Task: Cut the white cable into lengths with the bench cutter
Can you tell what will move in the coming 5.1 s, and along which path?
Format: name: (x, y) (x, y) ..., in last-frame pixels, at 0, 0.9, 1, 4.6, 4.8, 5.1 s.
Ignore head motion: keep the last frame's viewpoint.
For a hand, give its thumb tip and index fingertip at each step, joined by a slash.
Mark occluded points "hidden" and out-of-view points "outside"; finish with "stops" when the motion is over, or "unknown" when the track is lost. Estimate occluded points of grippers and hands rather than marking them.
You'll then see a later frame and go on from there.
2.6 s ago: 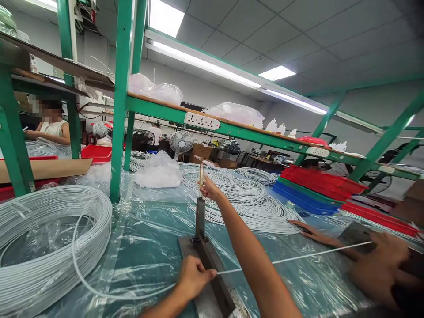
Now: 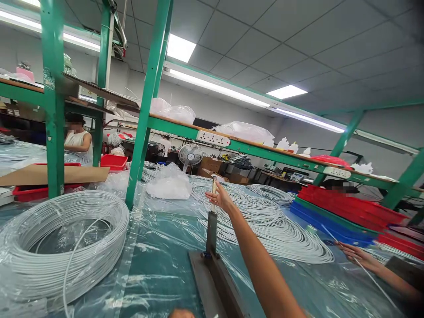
bench cutter blade lever with brass-coloured handle: (213, 208) (213, 214) (213, 214) (213, 214) (213, 211) (220, 213)
white cable: (202, 304) (222, 308) (211, 315) (218, 307) stops

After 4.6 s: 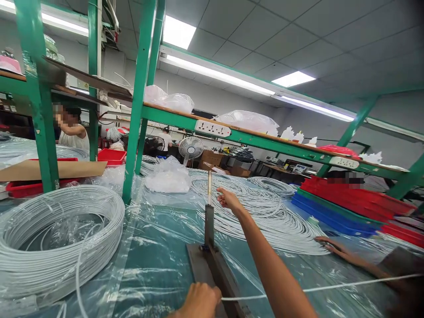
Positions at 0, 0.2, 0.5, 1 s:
bench cutter blade lever with brass-coloured handle: (209, 205) (210, 204) (218, 206) (257, 281)
white cable: (215, 299) (215, 297) (213, 300) (203, 295)
left hand: (210, 309)/(219, 304) (215, 298)/(223, 302) (229, 293)/(217, 296) (222, 289)/(217, 294)
right hand: (219, 187)/(213, 190) (213, 181)/(208, 188) (231, 182)/(219, 189) (289, 308)/(273, 283)

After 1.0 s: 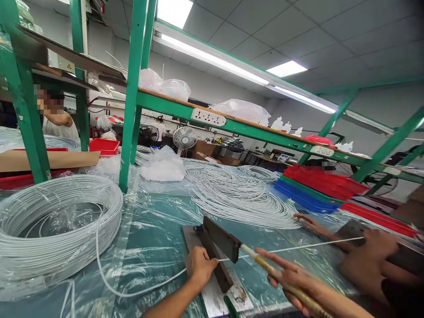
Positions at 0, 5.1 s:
bench cutter blade lever with brass-coloured handle: (245, 249) (204, 191)

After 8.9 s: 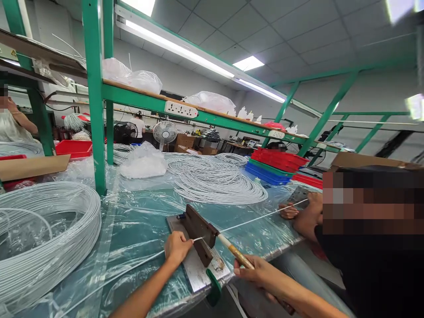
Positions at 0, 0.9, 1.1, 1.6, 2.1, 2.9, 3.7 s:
bench cutter blade lever with brass-coloured handle: (223, 239) (223, 239) (223, 239) (223, 241) (225, 238) (185, 179) (186, 178)
white cable: (178, 246) (178, 245) (177, 246) (176, 247) (176, 247) (173, 250) (162, 233)
left hand: (190, 240)/(186, 246) (190, 240)/(186, 246) (190, 240)/(185, 246) (190, 239)/(184, 245) (197, 233)/(184, 244) (175, 236)/(173, 258) (161, 204)/(166, 222)
right hand: (232, 269)/(237, 269) (236, 270)/(238, 271) (228, 260)/(242, 271) (229, 263)/(246, 276) (243, 257)/(230, 252) (187, 153)/(184, 158) unknown

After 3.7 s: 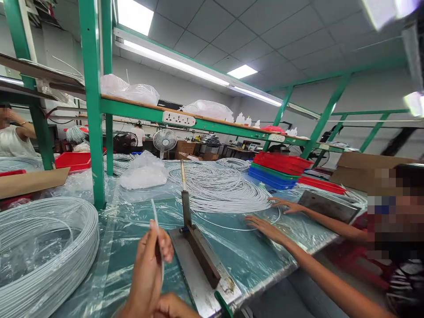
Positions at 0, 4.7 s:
white cable: (161, 256) (185, 264)
left hand: (159, 222)/(165, 242) (202, 256)/(195, 262)

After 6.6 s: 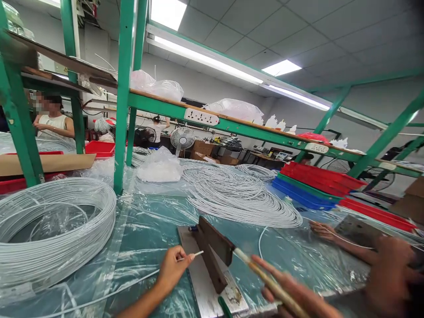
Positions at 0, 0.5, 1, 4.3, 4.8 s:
bench cutter blade lever with brass-coloured handle: (221, 234) (205, 190) (197, 187) (199, 190) (199, 190)
white cable: (172, 263) (168, 261) (169, 251) (195, 267) (199, 262)
left hand: (194, 252)/(185, 262) (173, 257)/(173, 266) (170, 251)/(172, 263) (201, 277)/(199, 260) (204, 261)/(206, 264)

